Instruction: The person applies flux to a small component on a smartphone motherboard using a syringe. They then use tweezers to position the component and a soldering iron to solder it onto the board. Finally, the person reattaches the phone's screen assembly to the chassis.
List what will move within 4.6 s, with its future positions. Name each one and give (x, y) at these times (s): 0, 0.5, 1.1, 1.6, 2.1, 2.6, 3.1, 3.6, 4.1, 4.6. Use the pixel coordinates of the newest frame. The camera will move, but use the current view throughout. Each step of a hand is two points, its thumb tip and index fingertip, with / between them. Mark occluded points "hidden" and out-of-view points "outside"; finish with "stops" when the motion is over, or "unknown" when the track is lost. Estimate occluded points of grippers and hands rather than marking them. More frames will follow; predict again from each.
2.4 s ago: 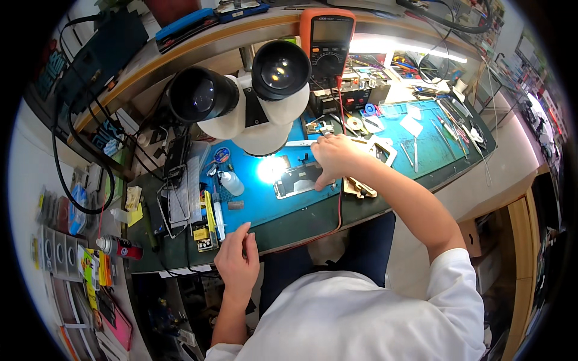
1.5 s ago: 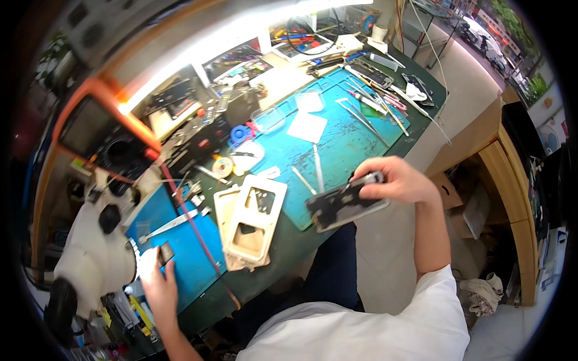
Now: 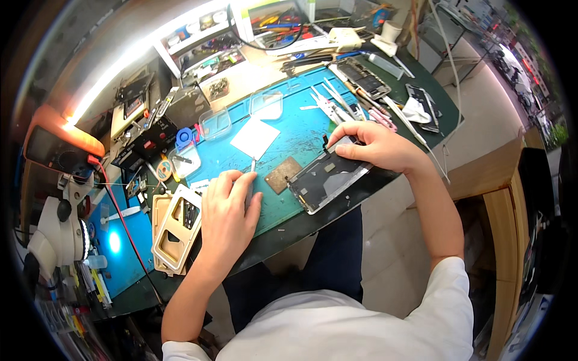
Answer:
black phone screen assembly: (330, 176) (327, 177) (324, 173) (311, 159) stops
flux syringe with pink tip: (341, 112) (341, 112) (341, 112) (341, 112) (341, 112) (341, 112) (342, 109) (354, 147) (303, 131) (294, 130)
steel scalpel: (250, 183) (231, 184) stops
left hand: (254, 193)/(251, 174) (269, 205)/(266, 170) (272, 212)/(288, 159) (266, 210)/(259, 183) (281, 212)/(276, 205) (243, 231)/(240, 226) (246, 230)/(241, 224) (285, 216)/(282, 206) (293, 219)/(290, 202) (305, 220)/(299, 204)
right hand: (338, 153)/(333, 151) (335, 154)/(336, 140) (328, 157)/(325, 133) (324, 146)/(327, 134) (318, 199)/(312, 182) (379, 101)/(374, 94) (352, 111)/(353, 103) (363, 150)/(354, 135) (323, 136)/(309, 120) (320, 126)/(309, 122)

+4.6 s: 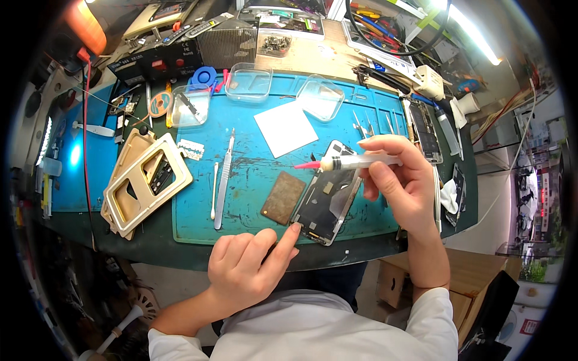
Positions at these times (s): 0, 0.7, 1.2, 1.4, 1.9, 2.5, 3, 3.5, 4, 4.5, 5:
flux syringe with pink tip: (350, 162) (341, 210) (325, 213) (325, 213) (323, 212) (314, 209) (310, 206) (307, 207) (302, 208) (290, 208) (277, 209)
right hand: (372, 166)/(361, 153) (371, 197)/(366, 186) (362, 200)/(347, 190) (360, 200)/(346, 190) (358, 199)/(346, 191) (350, 195)/(340, 187) (348, 193)/(339, 185) (349, 194)/(338, 187) (344, 199)/(334, 193) (342, 198)/(324, 194) (333, 199)/(315, 194)

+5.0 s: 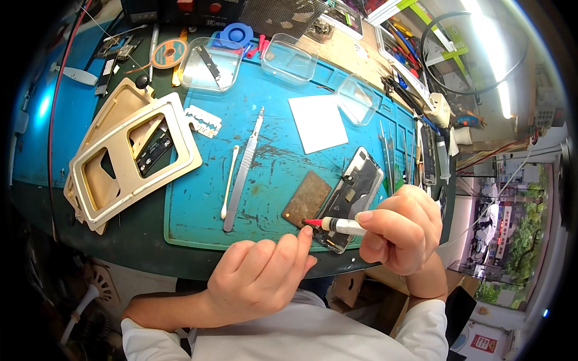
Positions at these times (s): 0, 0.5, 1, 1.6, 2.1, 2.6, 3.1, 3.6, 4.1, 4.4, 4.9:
right hand: (370, 212)/(363, 207) (364, 216)/(356, 210) (358, 226)/(355, 215) (358, 227)/(353, 215) (354, 231)/(354, 216) (353, 229)/(352, 215) (350, 235)/(350, 219) (346, 235)/(355, 219) (345, 236)/(353, 219) (348, 231)/(350, 219) (345, 239)/(348, 219)

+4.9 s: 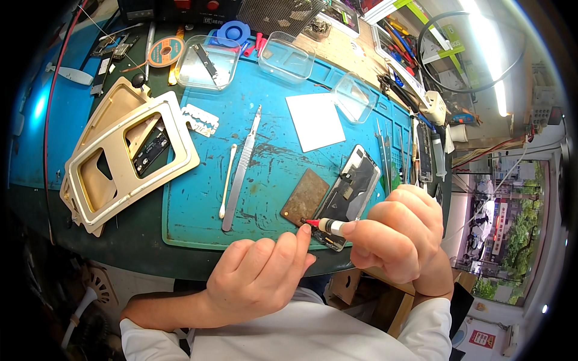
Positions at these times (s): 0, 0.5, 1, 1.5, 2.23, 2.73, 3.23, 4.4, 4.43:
flux syringe with pink tip: (340, 227) (336, 225) (337, 224) (339, 225) (342, 226) (346, 228) (416, 180) (410, 181) (410, 181)
metal tweezers with yellow label: hidden hidden hidden hidden hidden hidden (397, 228) (406, 215) (406, 216)
left hand: (305, 255)/(298, 231) (305, 255)/(299, 229) (305, 255)/(299, 230) (305, 255)/(300, 230) (305, 255)/(299, 231) (305, 254)/(299, 230) (291, 249)/(292, 236) (240, 221)/(241, 213) (248, 227)/(249, 218)

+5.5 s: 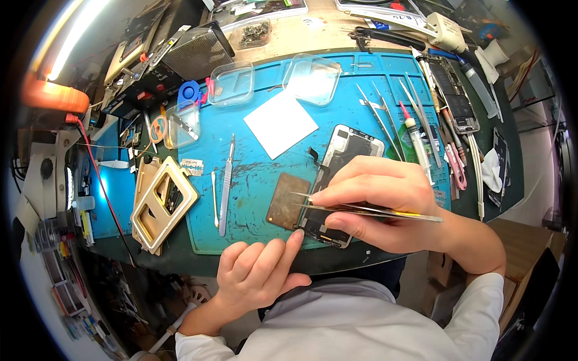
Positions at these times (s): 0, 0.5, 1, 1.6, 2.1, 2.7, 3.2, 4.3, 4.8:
black phone screen assembly: (341, 183) (341, 183) (341, 183) (341, 183) (336, 185) (354, 189) (349, 192) stops
brown rectangular metal block: (288, 201) (288, 201) (288, 201) (288, 201) (286, 202) (296, 191) stops
metal tweezers with yellow label: (370, 210) (372, 216) (377, 219) (366, 240) (398, 165) (425, 202) (380, 193) (370, 227) (367, 228)
left hand: (311, 276)/(294, 236) (309, 273)/(293, 237) (284, 235)/(285, 221) (283, 237)/(281, 223) (318, 253)/(255, 203) (278, 214)/(284, 169) (297, 222)/(291, 213) (288, 224)/(287, 217) (292, 223)/(288, 218)
right hand: (331, 225)/(320, 198) (333, 222)/(329, 205) (339, 223)/(333, 207) (336, 238)/(335, 229) (379, 137)/(361, 116) (392, 194)/(390, 148) (348, 212)/(338, 195) (340, 236)/(335, 223) (338, 236)/(332, 222)

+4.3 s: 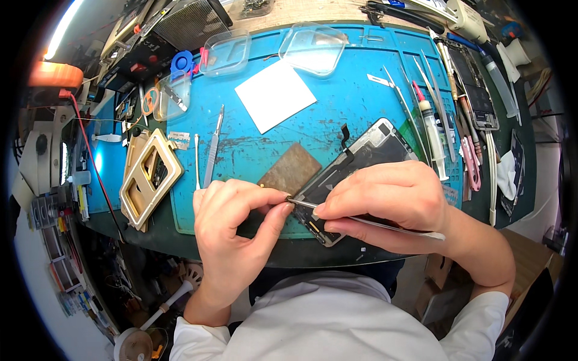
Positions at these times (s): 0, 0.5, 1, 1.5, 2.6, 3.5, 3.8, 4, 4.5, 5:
metal tweezers with yellow label: (368, 221) (366, 222) (364, 222) (364, 222) (365, 219) (363, 223) (363, 222) (363, 222) (356, 231) (364, 233)

